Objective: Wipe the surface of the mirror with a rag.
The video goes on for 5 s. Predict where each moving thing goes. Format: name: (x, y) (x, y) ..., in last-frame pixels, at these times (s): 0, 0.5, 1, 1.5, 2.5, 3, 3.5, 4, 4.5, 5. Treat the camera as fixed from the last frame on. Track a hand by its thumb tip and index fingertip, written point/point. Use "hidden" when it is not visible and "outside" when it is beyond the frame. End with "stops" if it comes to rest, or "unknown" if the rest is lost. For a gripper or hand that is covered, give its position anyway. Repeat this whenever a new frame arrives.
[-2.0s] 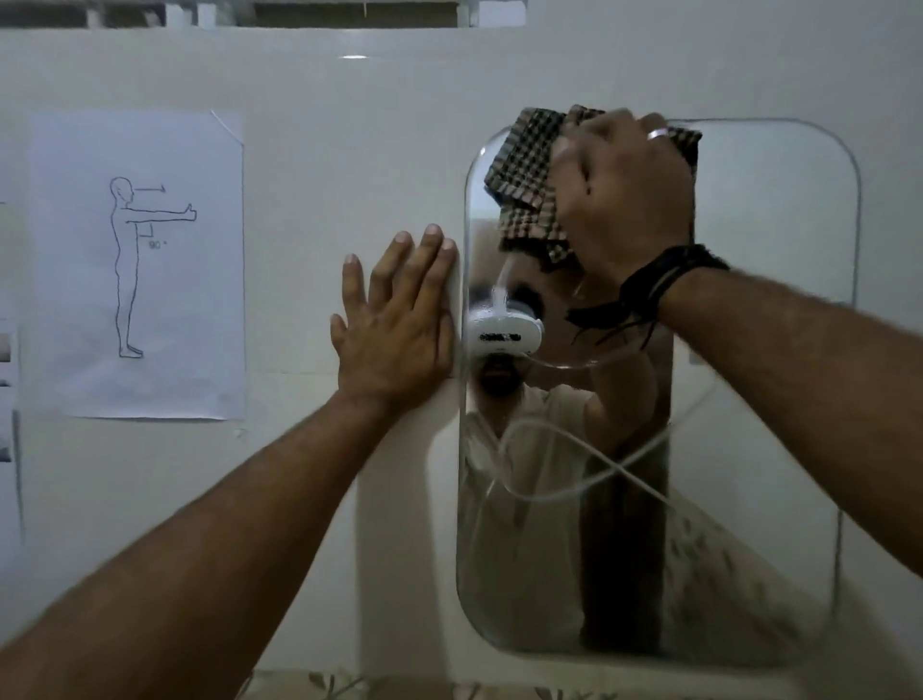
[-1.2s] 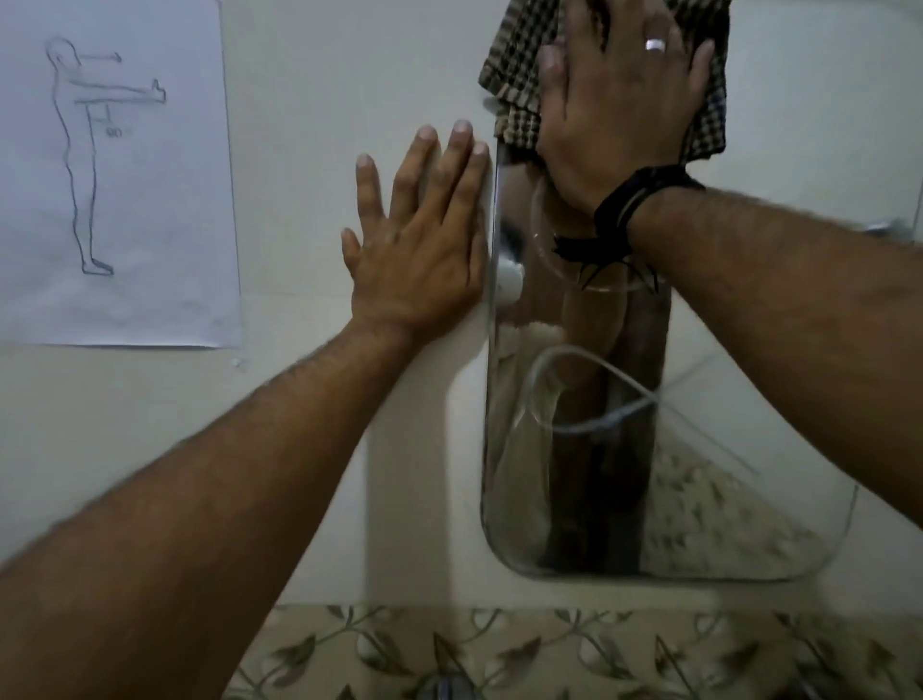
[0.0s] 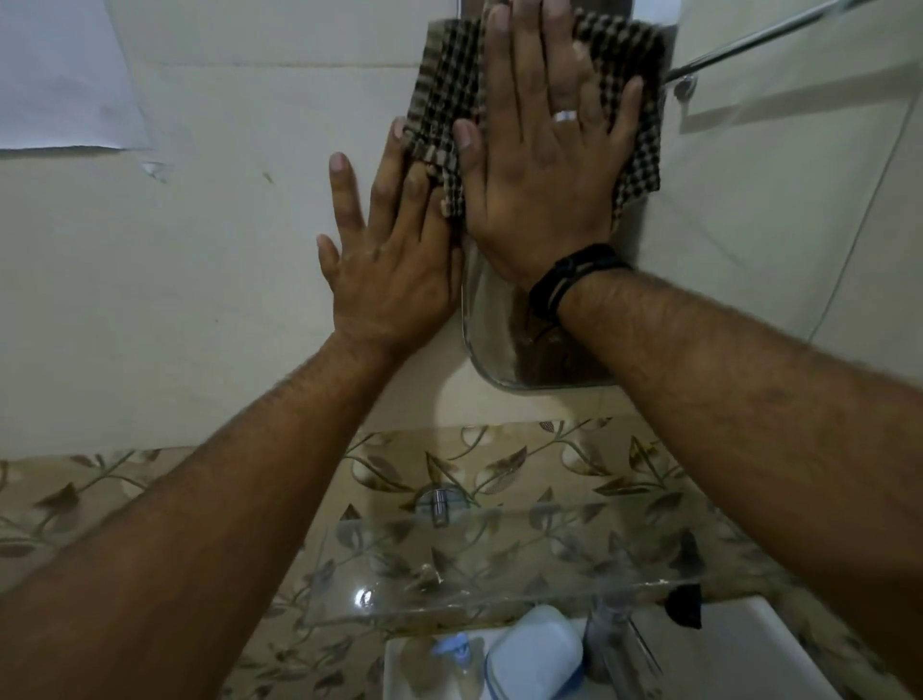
checkered rag: (534, 113) (533, 303) (541, 332) (557, 340) (760, 295) (839, 131) outside outside outside (678, 72)
left hand: (458, 224)/(438, 148) (472, 319)/(445, 237) (479, 343)/(445, 255) (468, 329)/(446, 250) (451, 307)/(440, 244) outside outside outside outside outside
right hand: (475, 115)/(513, 25) (479, 317)/(510, 248) (484, 351)/(511, 282) (506, 357)/(530, 289) (718, 305)/(778, 239) (784, 131)/(864, 39) outside outside outside (606, 88)/outside

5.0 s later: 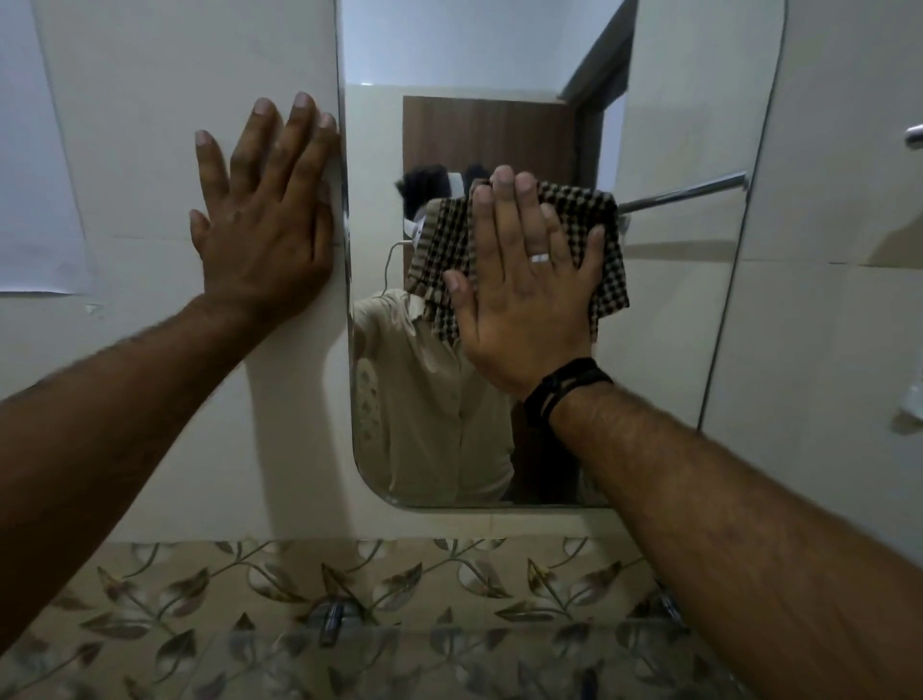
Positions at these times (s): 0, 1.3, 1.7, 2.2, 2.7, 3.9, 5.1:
checkered rag: (516, 260) (557, 337) (609, 170) hidden hidden (256, 659) (264, 679)
left hand: (332, 192)/(321, 114) (342, 241)/(324, 161) (345, 240)/(327, 165) unknown
right hand: (459, 268)/(494, 188) (499, 347)/(535, 274) (552, 172)/(607, 88) unknown

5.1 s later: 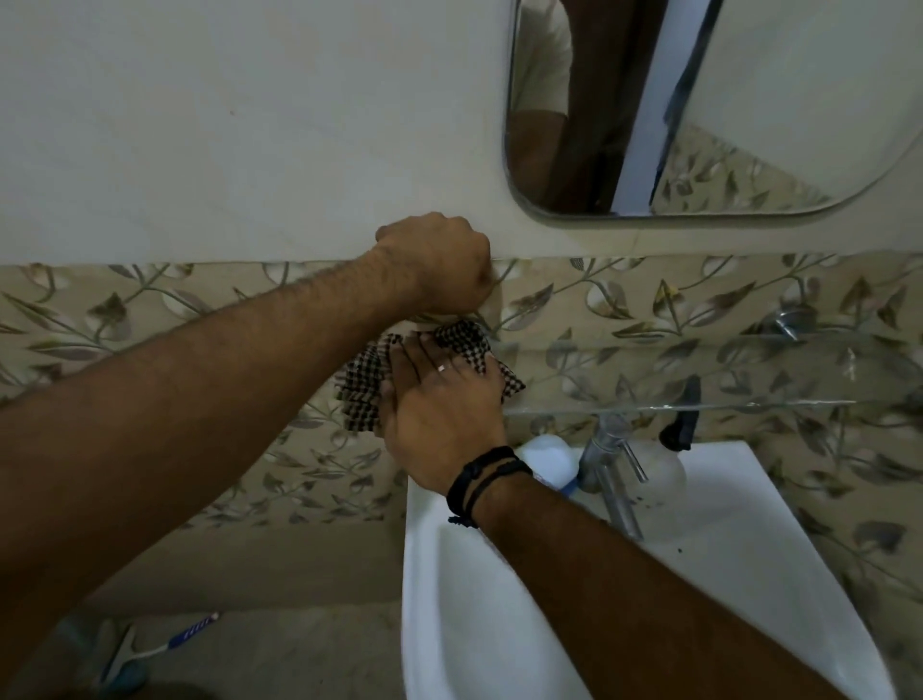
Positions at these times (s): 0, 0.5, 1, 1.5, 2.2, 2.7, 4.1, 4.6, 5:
checkered rag: (425, 372) (539, 368) (718, 361) (816, 341) (826, 352) (692, 381) (391, 392) (342, 489) (380, 401)
left hand: (496, 267)/(457, 275) (588, 279)/(553, 281) (730, 274)/(681, 276) (745, 261)/(695, 267) (731, 266)/(681, 282) (685, 271)/(639, 290) (461, 290)/(422, 310) stops
right hand: (391, 379)/(404, 349) (515, 374)/(518, 343) (701, 365)/(698, 346) (792, 339)/(835, 323) (798, 352)/(843, 335) (660, 378)/(672, 348) (333, 431)/(355, 367) (348, 472)/(340, 449) (433, 379)/(387, 358)

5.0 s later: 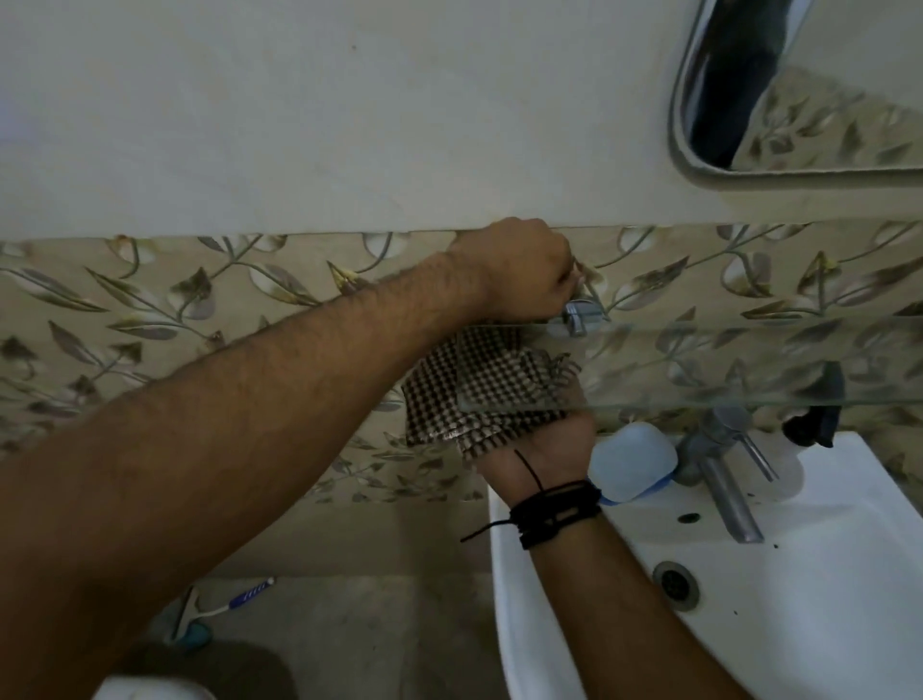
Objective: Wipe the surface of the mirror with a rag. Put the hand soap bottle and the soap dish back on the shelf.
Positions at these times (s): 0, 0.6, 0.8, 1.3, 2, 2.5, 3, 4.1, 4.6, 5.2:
checkered rag: (487, 390) (507, 391) (546, 391) (696, 381) (888, 376) outside (866, 368) (550, 383) (418, 396) (436, 537)
left hand: (580, 265)/(537, 282) (622, 275)/(575, 285) (685, 269)/(631, 281) (803, 277)/(741, 288) (896, 281)/(825, 281) (905, 283)/(840, 293) (842, 280)/(789, 297) (522, 285)/(476, 312) (390, 346)/(392, 384) (427, 520)/(422, 512)
right hand: (547, 366)/(495, 341) (583, 366)/(530, 337) (625, 372)/(579, 336) (806, 367)/(758, 324) outside outside outside (612, 371)/(572, 331) (484, 369)/(423, 350) (455, 520)/(427, 512)

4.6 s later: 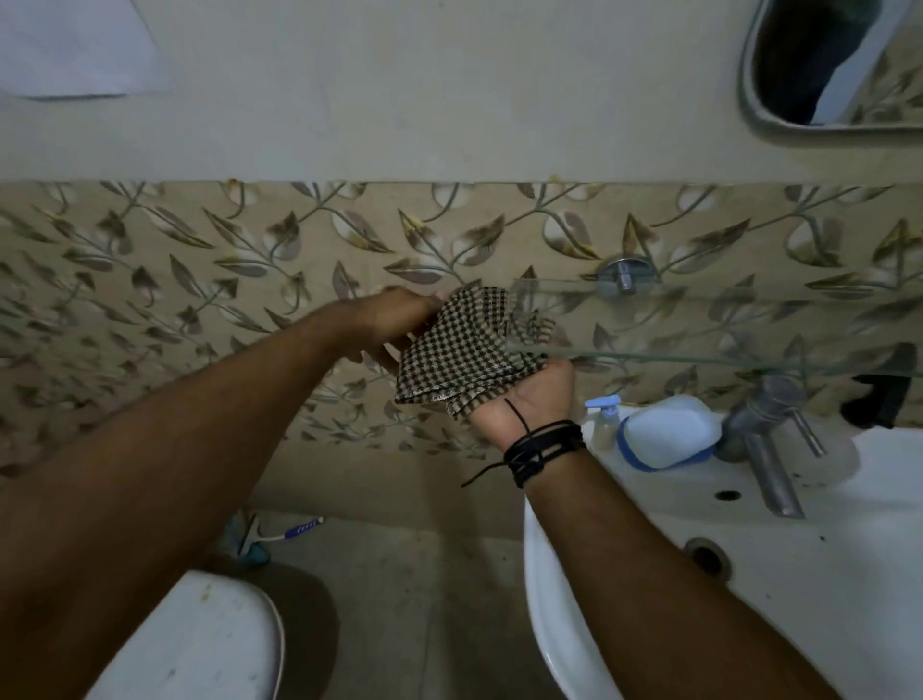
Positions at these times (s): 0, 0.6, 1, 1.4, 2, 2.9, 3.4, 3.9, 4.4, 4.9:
checkered rag: (469, 348) (475, 479) (582, 539) (759, 583) (922, 516) (915, 458) stops
left hand: (448, 295)/(446, 331) (468, 455)/(464, 451) (581, 522)/(574, 513) (806, 567)/(777, 539) outside (921, 541)/(902, 542) (767, 580)/(745, 576) (609, 506)/(596, 525) (568, 431)/(539, 404) (565, 425)/(555, 403)
right hand: (532, 317)/(477, 298) (493, 456)/(469, 449) (611, 534)/(584, 526) (806, 586)/(767, 569) outside outside/(904, 533) (775, 597)/(750, 563) (621, 521)/(613, 493) (561, 450)/(562, 439) (559, 444)/(560, 438)

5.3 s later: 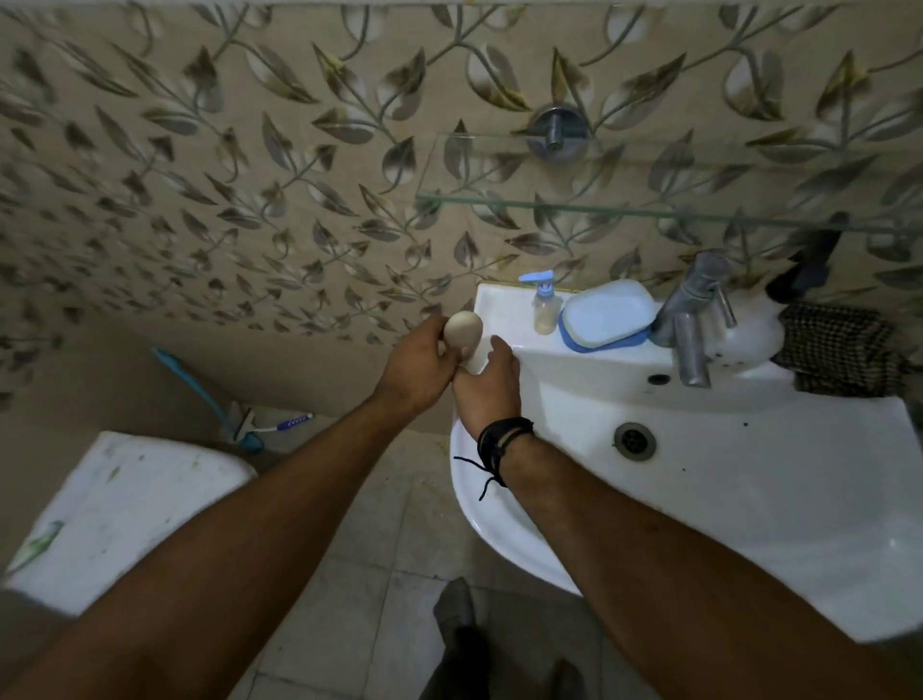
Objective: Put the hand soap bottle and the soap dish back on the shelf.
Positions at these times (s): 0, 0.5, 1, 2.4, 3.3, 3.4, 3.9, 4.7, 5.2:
cream plastic bottle: (461, 335) (443, 303) (506, 20) (489, 80) stops
small hand soap bottle with blue pump: (545, 306) (545, 306) (545, 306) (545, 306) (545, 306) (545, 306) (542, 306) (529, 346) (567, 260)
left hand: (466, 343)/(456, 324) (466, 336)/(436, 323) (519, 48)/(487, 12) (483, 120)/(444, 101) (530, 336)/(523, 327) (533, 331)/(521, 316) (538, 316)/(529, 296) (524, 361)/(515, 347) (562, 292)/(548, 269)
right hand: (459, 357)/(491, 338) (455, 340)/(464, 329) (514, 47)/(546, 60) (510, 128)/(532, 119) (538, 340)/(562, 319) (540, 336)/(563, 315) (543, 319)/(557, 313) (530, 367)/(539, 359) (563, 298)/(567, 290)

